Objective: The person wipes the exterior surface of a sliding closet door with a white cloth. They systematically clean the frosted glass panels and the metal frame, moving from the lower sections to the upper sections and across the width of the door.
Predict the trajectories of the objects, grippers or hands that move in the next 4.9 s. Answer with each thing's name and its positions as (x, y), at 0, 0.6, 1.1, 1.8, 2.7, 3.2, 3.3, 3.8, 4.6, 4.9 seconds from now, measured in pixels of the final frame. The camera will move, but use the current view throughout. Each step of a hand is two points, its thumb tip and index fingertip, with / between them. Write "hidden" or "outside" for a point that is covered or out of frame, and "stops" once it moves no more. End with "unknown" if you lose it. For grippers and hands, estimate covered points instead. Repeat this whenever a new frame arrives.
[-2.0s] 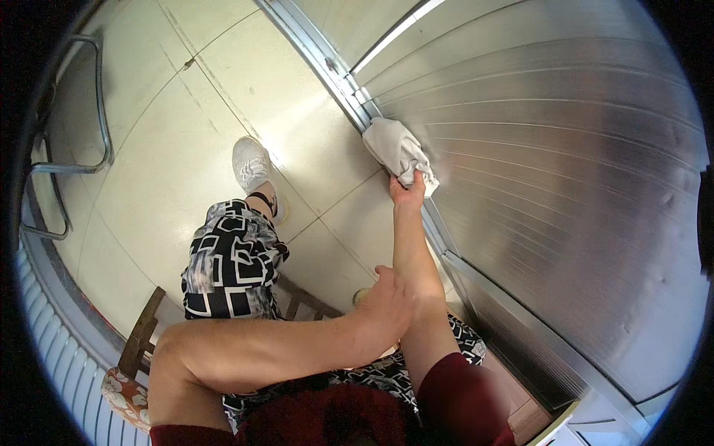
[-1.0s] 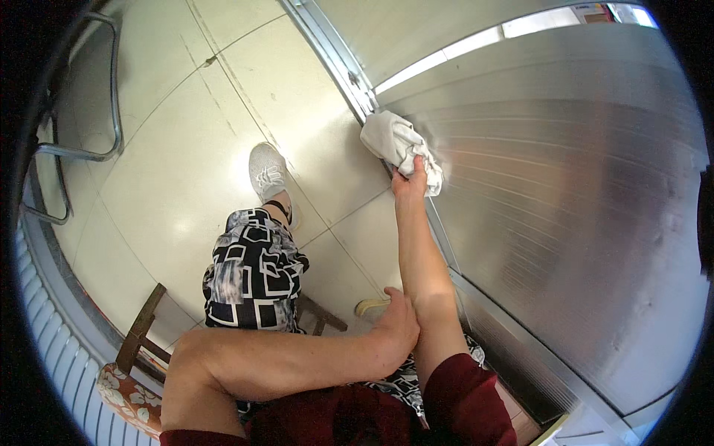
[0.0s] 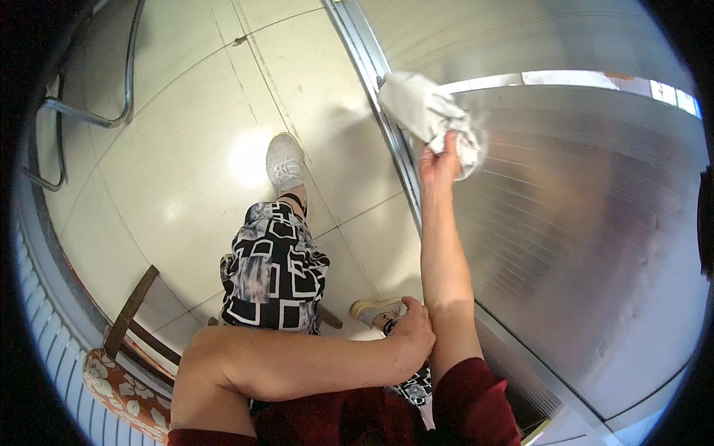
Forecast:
white cloth: (432, 117) (633, 110) (611, 81) (392, 123) (411, 140) (454, 276) (441, 280) (395, 181) (420, 182) (464, 261)
left hand: (402, 350)/(406, 332) (410, 322)/(414, 310) (408, 348)/(415, 333) (401, 341)/(406, 322) (407, 339)/(411, 320) (396, 345)/(409, 326) (392, 349)/(404, 330) (400, 340)/(411, 320) (409, 333)/(420, 319) (513, 352)/(507, 339)
right hand: (449, 133)/(450, 130) (647, 179)/(636, 148) (570, 120)/(594, 93) (399, 146)/(395, 132) (415, 161)/(411, 148) (455, 290)/(466, 285) (453, 273)/(451, 278) (415, 177)/(413, 178) (441, 193)/(432, 180) (476, 268)/(471, 254)

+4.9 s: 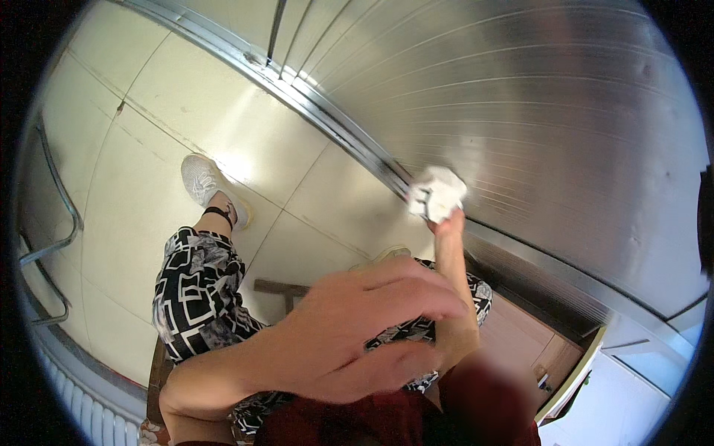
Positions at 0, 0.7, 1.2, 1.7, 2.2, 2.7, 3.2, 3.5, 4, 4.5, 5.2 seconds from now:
white cloth: (436, 193) (454, 192) (455, 187) (414, 150) (453, 166) (488, 214) (410, 249) (482, 199) (681, 291) (702, 254) (671, 183)
left hand: (442, 355)/(452, 316) outside/(451, 415) outside/(408, 438) outside/(435, 414) (398, 354)/(405, 323) (376, 294)/(369, 263) (415, 269)/(406, 203) (466, 243)/(469, 146) (659, 290)/(669, 316) (676, 253)/(692, 268) (637, 191)/(672, 199)
right hand: (453, 195)/(441, 182) (469, 199)/(455, 179) (472, 194)/(461, 178) (442, 154)/(431, 139) (487, 169)/(474, 150) (515, 218)/(507, 201) (435, 234)/(440, 208) (473, 297)/(490, 280) (473, 319)/(481, 311) (470, 310)/(476, 299) (467, 307)/(474, 298)

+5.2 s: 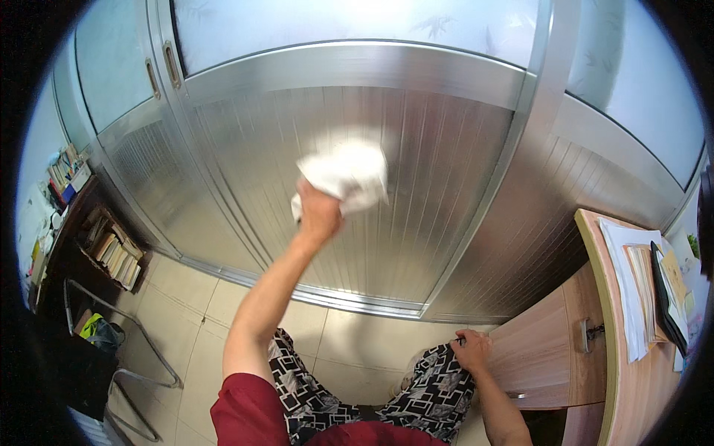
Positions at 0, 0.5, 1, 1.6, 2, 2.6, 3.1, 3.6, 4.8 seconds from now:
white cloth: (344, 176) (350, 245) (330, 177) (267, 112) (270, 214) (266, 231) (231, 208) (184, 111) (425, 263)
left hand: (348, 198)/(347, 178) (351, 250)/(366, 238) (336, 195)/(329, 174) (294, 142)/(269, 111) (278, 229)/(267, 210) (268, 229)/(259, 217) (242, 219)/(225, 203) (193, 105)/(176, 100) (419, 275)/(424, 251)
right hand: (452, 343)/(458, 335) (449, 340)/(455, 333) (448, 339)/(454, 331) (447, 339)/(454, 332) (444, 338)/(450, 330) (444, 336)/(450, 330) (450, 337)/(455, 330) (448, 340)/(454, 334) (423, 294)/(447, 249)

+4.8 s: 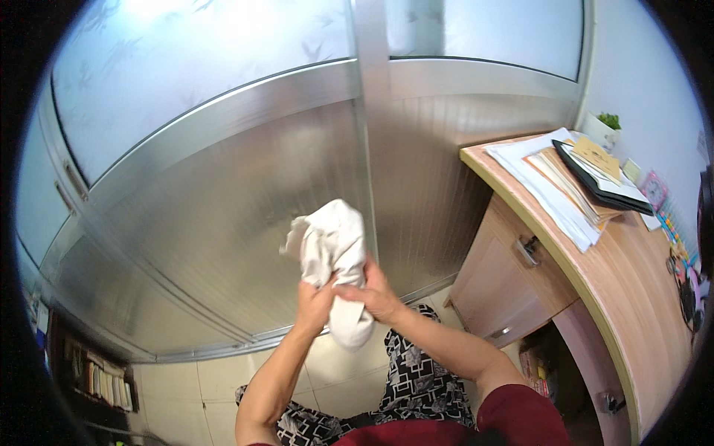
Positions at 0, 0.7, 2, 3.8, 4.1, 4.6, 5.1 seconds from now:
white cloth: (334, 262) (461, 86) (447, 220) (399, 305) (428, 281) (426, 239) (421, 143)
left hand: (334, 275)/(331, 253) (256, 402)/(250, 393) (253, 399)/(248, 391) (263, 418)/(260, 411) (268, 417)/(265, 410) stops
right hand: (339, 287)/(348, 242) (464, 87)/(494, 68) (449, 212)/(464, 211) (400, 294)/(397, 295) (431, 273)/(428, 274) (417, 254)/(439, 232) (423, 146)/(419, 137)

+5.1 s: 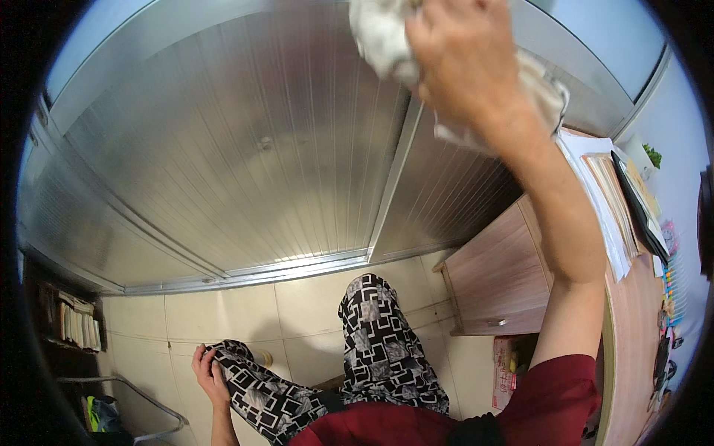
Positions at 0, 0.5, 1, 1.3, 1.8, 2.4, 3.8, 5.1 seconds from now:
white cloth: (430, 50) (396, 149) (405, 214) (490, 146) (456, 224) (388, 262) (364, 262) (362, 142)
left hand: (215, 364)/(213, 353) (212, 366)/(211, 355) (215, 359)/(215, 349) (207, 361)/(206, 352) (206, 359)/(206, 351) (208, 367)/(206, 359) (258, 349)/(258, 339) (264, 338)/(264, 327)
right hand: (432, 55)/(426, 41) (408, 163)/(397, 142) (406, 225)/(418, 209) (473, 156)/(504, 146) (468, 214)/(464, 212) (400, 255)/(396, 253) (361, 264)/(359, 257) (374, 159)/(362, 146)

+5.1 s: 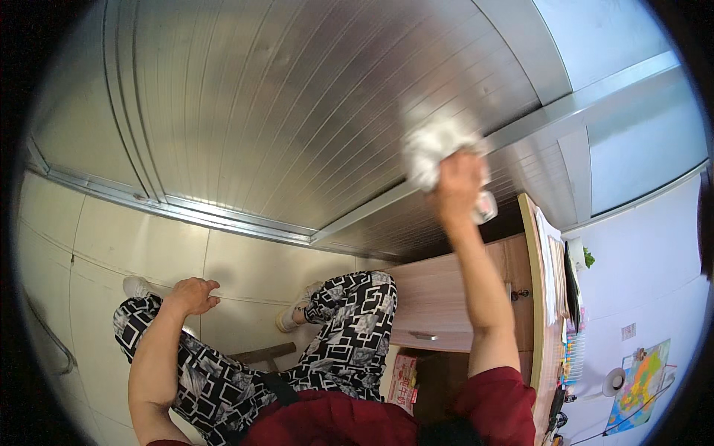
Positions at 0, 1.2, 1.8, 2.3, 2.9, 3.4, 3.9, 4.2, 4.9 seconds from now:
white cloth: (444, 158) (533, 81) (519, 62) (331, 128) (297, 143) (302, 57) outside (262, 128) (224, 98)
left hand: (217, 301)/(215, 286) (217, 298)/(215, 283) (218, 300)/(216, 284) (222, 297)/(221, 282) (227, 296)/(226, 279) (230, 297)/(230, 281) (231, 299)/(230, 282) stops
right hand: (443, 175)/(445, 162) (521, 99)/(553, 83) (505, 76)/(538, 66) (349, 142)/(339, 121) (307, 149)/(288, 136) (318, 81)/(308, 57) outside (270, 129)/(253, 114) (240, 113)/(217, 88)

